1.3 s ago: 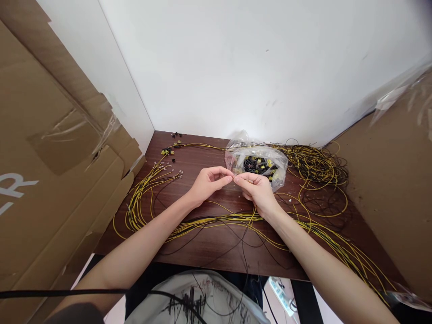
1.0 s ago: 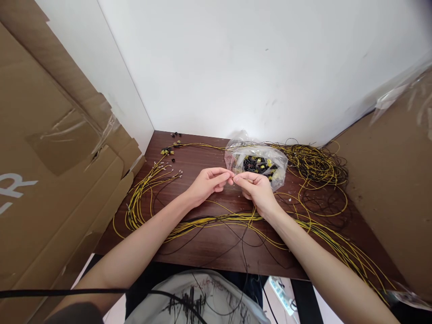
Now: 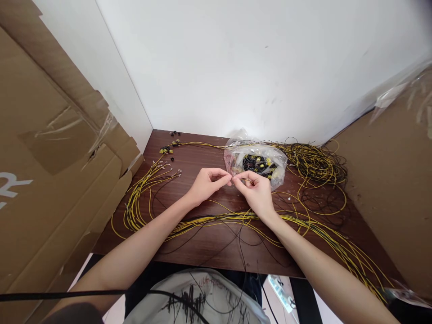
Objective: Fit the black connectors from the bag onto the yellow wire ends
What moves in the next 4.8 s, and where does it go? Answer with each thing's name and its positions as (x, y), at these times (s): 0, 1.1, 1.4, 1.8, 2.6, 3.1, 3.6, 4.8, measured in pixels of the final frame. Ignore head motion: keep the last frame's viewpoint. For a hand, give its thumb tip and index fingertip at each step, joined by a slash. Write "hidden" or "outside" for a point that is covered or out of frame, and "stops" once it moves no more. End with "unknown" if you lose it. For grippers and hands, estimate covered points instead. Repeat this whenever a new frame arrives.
yellow and black wire pair: (248, 217) (243, 216) (244, 217) (243, 217) (244, 217) (242, 215) (241, 213) (255, 206)
left hand: (233, 178)/(234, 181) (229, 178)/(229, 182) (232, 177)/(231, 182) (234, 178)/(232, 182) (231, 178)/(230, 181) (230, 178)/(229, 183) (230, 178)/(230, 182) (222, 170)/(224, 168)
right hand: (234, 179)/(234, 181) (233, 181)/(231, 179) (235, 180)/(232, 181) (235, 181)/(231, 182) (234, 181)/(234, 180) (234, 179)/(233, 179) (234, 180)/(233, 182) (258, 167)/(258, 170)

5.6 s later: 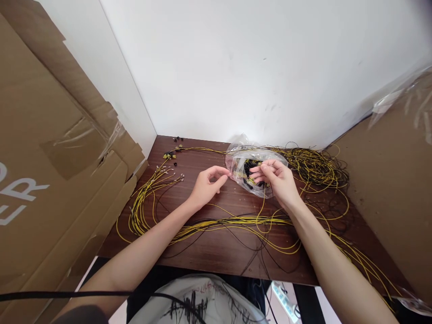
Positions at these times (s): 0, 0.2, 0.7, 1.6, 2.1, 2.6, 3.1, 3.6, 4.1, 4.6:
yellow and black wire pair: (261, 212) (257, 214) (256, 215) (257, 218) (256, 220) (256, 220) (257, 220) (257, 220) (255, 220) (253, 220)
small black connector: hidden (242, 177) (237, 179) (234, 180) (235, 181) (234, 180) (235, 182) (237, 187) (236, 184) (237, 182)
left hand: (229, 177)/(231, 175) (234, 183)/(237, 176) (235, 183)/(237, 175) (232, 182)/(234, 179) (233, 185)/(235, 182) (233, 183)/(234, 181) (234, 186)/(234, 184) (237, 191)/(237, 190) (235, 186)/(238, 188) (235, 186)/(238, 184)
right hand: (261, 165)/(261, 168) (252, 169)/(253, 171) (250, 171)/(249, 173) (238, 183)/(238, 186) (239, 185)/(238, 187) (239, 184)/(238, 186) (239, 185)/(238, 188) (238, 189)/(237, 190) (236, 184)/(236, 187) (236, 184)/(238, 182)

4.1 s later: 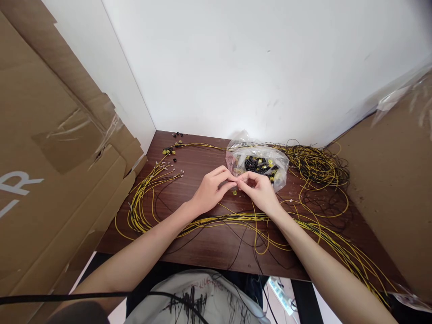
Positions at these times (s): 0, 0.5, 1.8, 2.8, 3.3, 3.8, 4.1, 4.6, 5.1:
yellow and black wire pair: (255, 217) (253, 216) (254, 215) (252, 215) (252, 215) (251, 215) (255, 213) (253, 213) (243, 210)
small black connector: (237, 181) (237, 179) (236, 176) (234, 177) (234, 179) (234, 178) (226, 167) (234, 177) (221, 164)
left hand: (236, 183)/(239, 185) (236, 182)/(238, 180) (231, 181)/(236, 178) (231, 180)/(235, 177) (232, 180)/(236, 177) (234, 181)/(238, 179) (229, 173)/(231, 169) (235, 180)/(238, 178) (222, 168)/(224, 164)
right hand: (236, 181)/(236, 184) (236, 180)/(238, 179) (237, 180)/(242, 177) (236, 180)/(239, 180) (236, 181)/(238, 185) (235, 181)/(237, 186) (236, 179)/(238, 186) (234, 182)/(235, 187) (236, 192)/(228, 193)

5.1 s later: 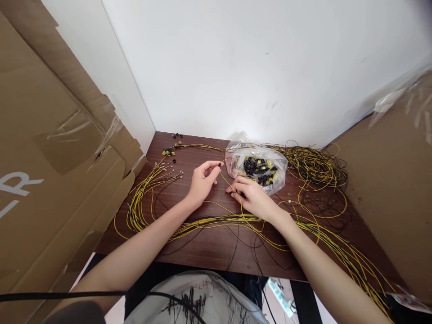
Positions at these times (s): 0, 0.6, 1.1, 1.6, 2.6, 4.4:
small black connector: (220, 165) (232, 177) (236, 177) (235, 177) hidden hidden
left hand: (221, 168)/(223, 165) (231, 181)/(233, 170) (211, 167)/(224, 172) (210, 158)/(215, 153) (227, 159)/(236, 154) (252, 184)/(274, 172)
right hand: (235, 193)/(227, 194) (241, 175)/(237, 178) (243, 174)/(242, 180) (243, 174)/(241, 180) (232, 183)/(230, 179) (243, 170)/(236, 171)

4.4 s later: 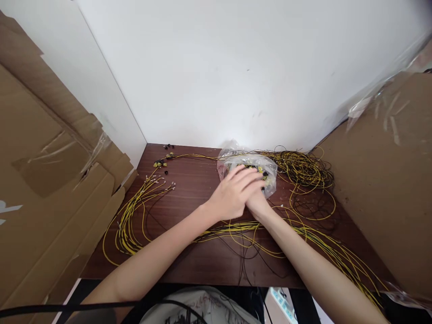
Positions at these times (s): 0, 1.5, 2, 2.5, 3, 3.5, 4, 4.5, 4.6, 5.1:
yellow and black wire pair: (229, 225) (233, 218) (236, 213) (239, 206) (242, 202) (245, 210) stops
left hand: (244, 192)/(263, 179) (240, 181)/(238, 183) stops
right hand: (234, 179)/(228, 180) (242, 176)/(241, 175) (248, 173)/(248, 175) (244, 175)/(245, 178) (245, 174)/(246, 179) (244, 175)/(245, 177) (247, 172)/(247, 174) (245, 173)/(245, 175) (246, 173)/(245, 170) (262, 168)/(264, 159)

